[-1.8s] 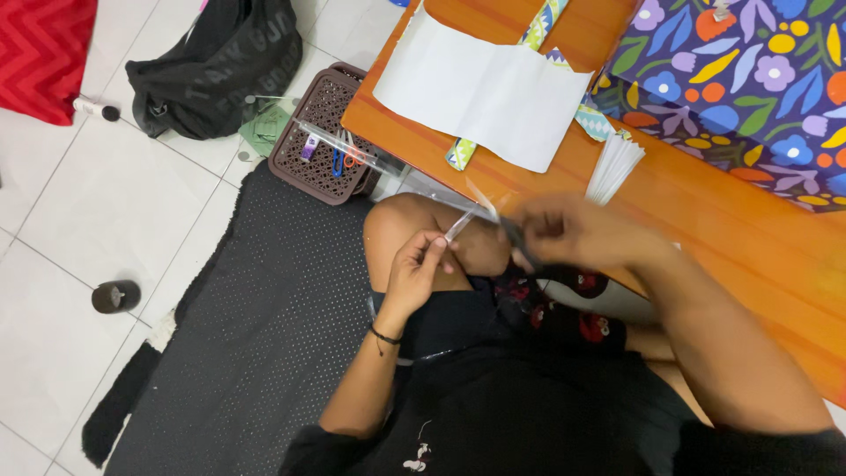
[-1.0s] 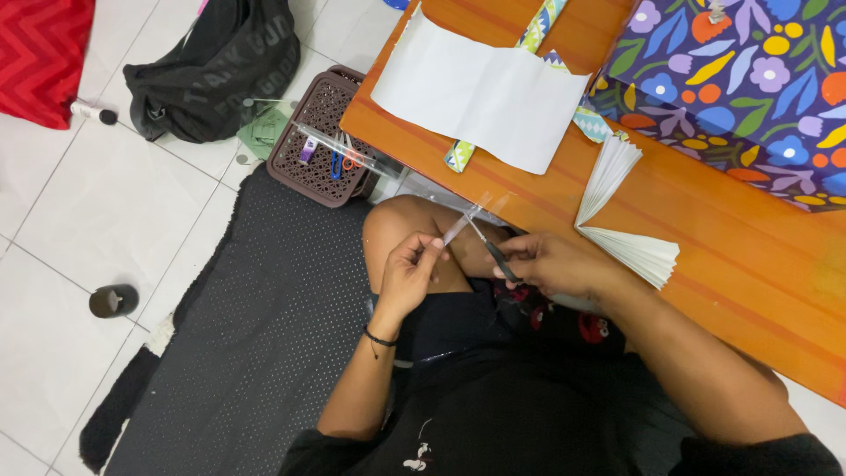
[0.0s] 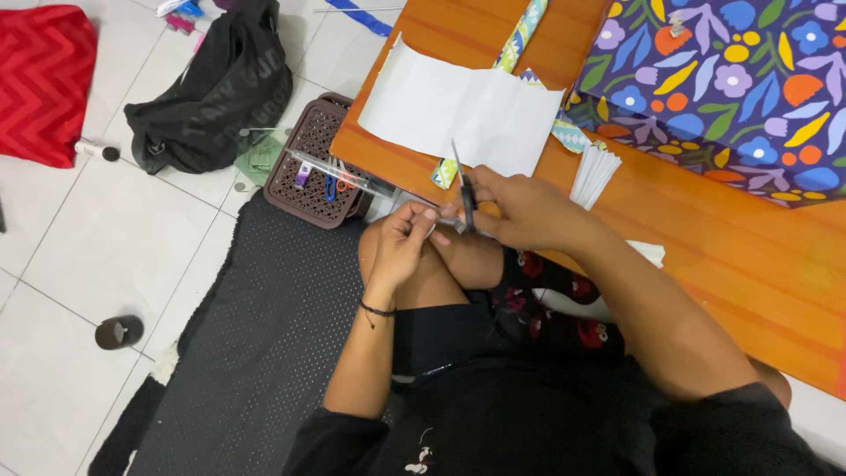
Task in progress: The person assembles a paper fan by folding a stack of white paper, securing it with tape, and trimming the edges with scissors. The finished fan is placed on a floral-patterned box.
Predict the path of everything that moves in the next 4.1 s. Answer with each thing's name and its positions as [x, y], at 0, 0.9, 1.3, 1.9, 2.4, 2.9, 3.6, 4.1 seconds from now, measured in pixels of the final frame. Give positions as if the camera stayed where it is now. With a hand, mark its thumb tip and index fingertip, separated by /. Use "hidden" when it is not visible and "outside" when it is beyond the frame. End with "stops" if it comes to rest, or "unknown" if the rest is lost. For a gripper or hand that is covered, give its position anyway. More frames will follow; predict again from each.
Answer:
black scissors with teal-lined handles: [465, 189] [452, 195] [451, 209] [483, 168] [477, 185] [487, 173] [448, 185] [445, 173]
small roll of clear tape: [426, 227] [430, 232] [425, 235] [403, 233] [431, 226] [416, 238] [413, 243] [410, 255]
left hand: [430, 212]/[436, 218] [435, 213]/[441, 220] [432, 216]/[437, 224] [414, 218]/[420, 223] [446, 211]/[447, 222] [431, 232]/[433, 239] [432, 230]/[430, 242] [427, 240]/[423, 252]
right hand: [472, 219]/[467, 185] [466, 220]/[453, 178] [465, 232]/[469, 202] [484, 200]/[475, 177] [483, 216]/[480, 185] [464, 205]/[475, 188] [459, 204]/[464, 175] [458, 204]/[471, 174]

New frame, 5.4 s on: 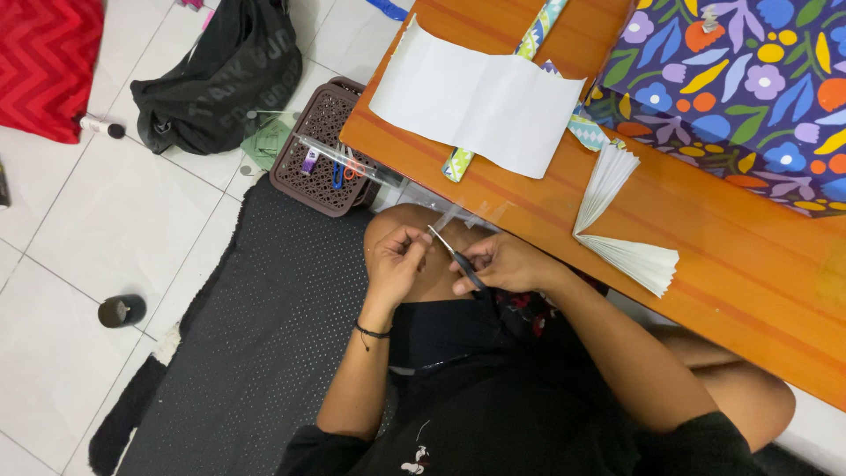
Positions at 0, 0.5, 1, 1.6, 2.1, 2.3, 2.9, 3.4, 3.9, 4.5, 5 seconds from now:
black scissors with teal-lined handles: [459, 259] [612, 269] [751, 278] [743, 269] [719, 255] stops
small roll of clear tape: [412, 247] [351, 256] [331, 285] [338, 270] [426, 253] [449, 252] [472, 260] [412, 223] [416, 210] [433, 208] [433, 208]
left hand: [427, 238]/[429, 241] [369, 254]/[339, 226] [347, 280]/[314, 261] [349, 280]/[308, 254] [424, 271]/[404, 229] [439, 272]/[423, 226] [462, 278]/[450, 225] [425, 221]/[409, 233] [434, 211]/[421, 207] [428, 247]/[423, 235] [449, 240]/[447, 243]
right hand: [460, 290]/[457, 273] [576, 316]/[579, 269] [737, 308]/[767, 280] [709, 289]/[730, 270] [723, 289]/[737, 270] [700, 252]/[710, 229] [489, 273]/[484, 255] [440, 196]/[447, 188] [445, 183]/[465, 175] [661, 284]/[669, 305] [643, 310]/[673, 302]

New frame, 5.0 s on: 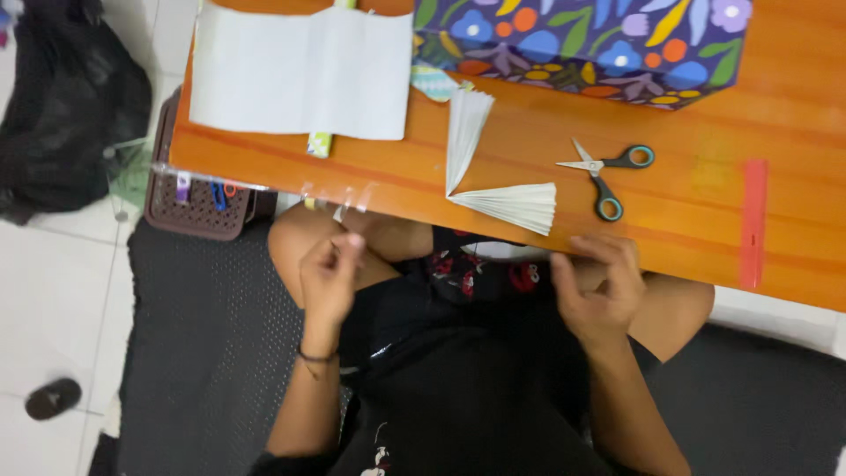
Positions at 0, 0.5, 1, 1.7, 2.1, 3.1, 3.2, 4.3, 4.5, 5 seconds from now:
pleated paper fan, white with a green-blue patterned side: [471, 188] [473, 199] [469, 212] [432, 209] [494, 218] [505, 225] [505, 227] [514, 235] [496, 246] [473, 246]
left hand: [359, 236]/[362, 238] [463, 211]/[454, 191] [463, 222]/[440, 186] [417, 207]/[410, 203] [468, 252]/[469, 232] [487, 290]/[496, 276] [485, 294]/[494, 281] [502, 245]/[507, 231] [502, 251]/[506, 235] [478, 236]/[492, 235]
right hand: [555, 255]/[578, 240] [479, 226]/[486, 205] [502, 242]/[500, 223] [507, 287]/[534, 195] [522, 232]/[522, 221] [523, 241]/[505, 207] [525, 248]/[497, 210] [517, 239]/[513, 216] [514, 236]/[510, 224] [628, 202]/[638, 167]

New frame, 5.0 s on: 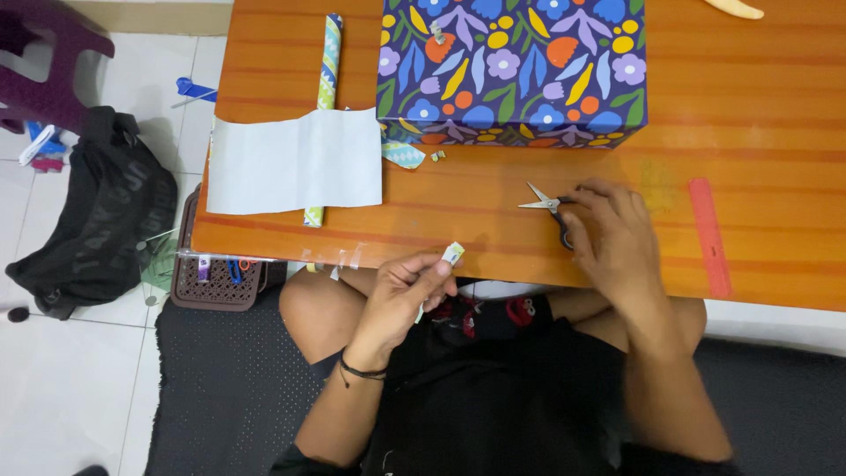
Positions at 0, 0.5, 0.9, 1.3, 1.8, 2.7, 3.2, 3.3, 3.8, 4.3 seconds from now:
black scissors with teal-lined handles: [556, 208] [561, 219] [526, 289] [486, 300] [480, 302] [530, 263] [494, 238] [484, 237] [521, 206] [544, 223]
pleated paper fan, white with a green-blue patterned side: [439, 274] [441, 267] [440, 271] [440, 282] [436, 286] [432, 280] [451, 297] [452, 303] [474, 270] [468, 248]
left hand: [445, 265]/[457, 263] [448, 266]/[458, 260] [449, 272]/[459, 261] [456, 280]/[463, 274] [453, 283]/[461, 280] [426, 257]/[446, 245] [452, 271]/[476, 271] [458, 276]/[481, 270] [462, 303]/[474, 295] [434, 277]/[455, 273]
right hand: [567, 221]/[569, 190] [574, 245]/[578, 216] [530, 314]/[516, 260] [497, 350]/[472, 288] [501, 343]/[473, 295] [532, 290]/[525, 252] [480, 268]/[486, 234] [471, 265]/[478, 236] [496, 228]/[508, 208] [525, 249]/[525, 214]

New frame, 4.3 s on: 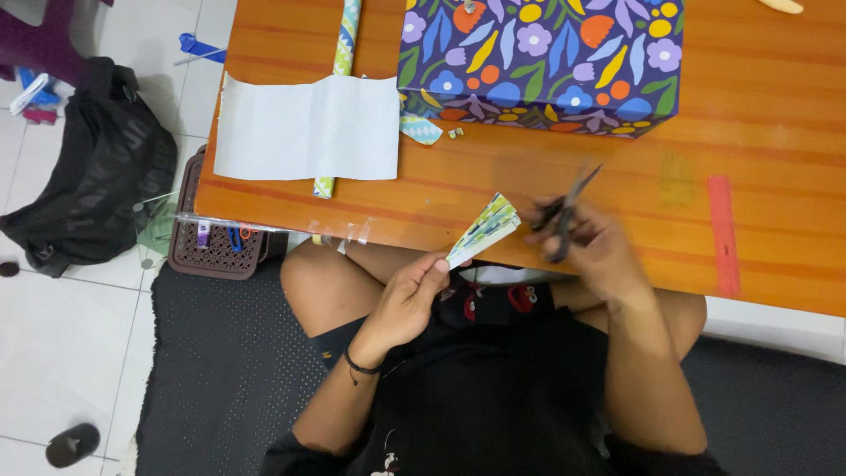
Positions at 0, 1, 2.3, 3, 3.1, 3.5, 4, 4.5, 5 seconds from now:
black scissors with teal-lined handles: [566, 212] [581, 200] [567, 187] stops
pleated paper fan, white with a green-blue patterned side: [482, 233] [430, 264] [444, 256] [342, 301] [324, 302] [322, 311] [349, 315] [377, 305] [422, 306]
left hand: [446, 260]/[466, 258] [397, 298]/[398, 278] [423, 290]/[422, 277] [338, 309]/[335, 293] [326, 309]/[321, 294] [310, 316]/[301, 303] [343, 314]/[342, 308] [364, 327]/[356, 311] [366, 316]/[359, 312]
right hand: [541, 238]/[543, 202] [603, 217]/[603, 185] [436, 281]/[427, 278] [404, 262]/[401, 247] [387, 263]/[384, 252] [360, 254]/[359, 247] [360, 313]/[347, 286] [375, 304]/[371, 292] [387, 321]/[379, 299]

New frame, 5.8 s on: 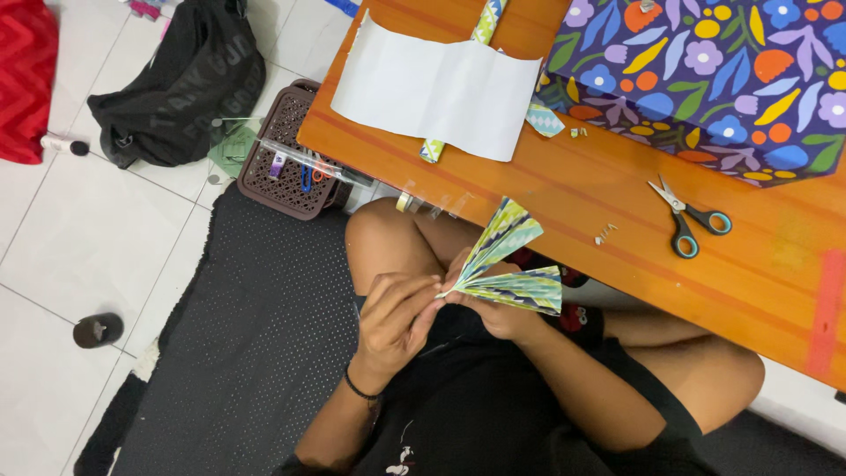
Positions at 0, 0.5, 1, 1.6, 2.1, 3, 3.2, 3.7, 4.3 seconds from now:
pleated paper fan, white with a green-blue patterned side: [493, 267] [488, 270] [498, 269] [452, 249] [464, 244] [324, 217] [312, 224] [331, 313] [354, 298]
left hand: [443, 299]/[438, 289] [442, 309]/[437, 306] [447, 300]/[449, 290] [411, 291]/[416, 282] [421, 295]/[436, 284] [358, 267]/[348, 260] [365, 262]/[362, 257] [384, 278]/[379, 264] [420, 289]/[404, 261]
right hand: [446, 296]/[446, 288] [487, 283]/[485, 270] [450, 299]/[444, 287] [557, 239]/[555, 240] [443, 281]/[436, 275] [456, 217]/[452, 204] [447, 217]/[437, 206] [421, 274]/[416, 264] [426, 279]/[420, 273]

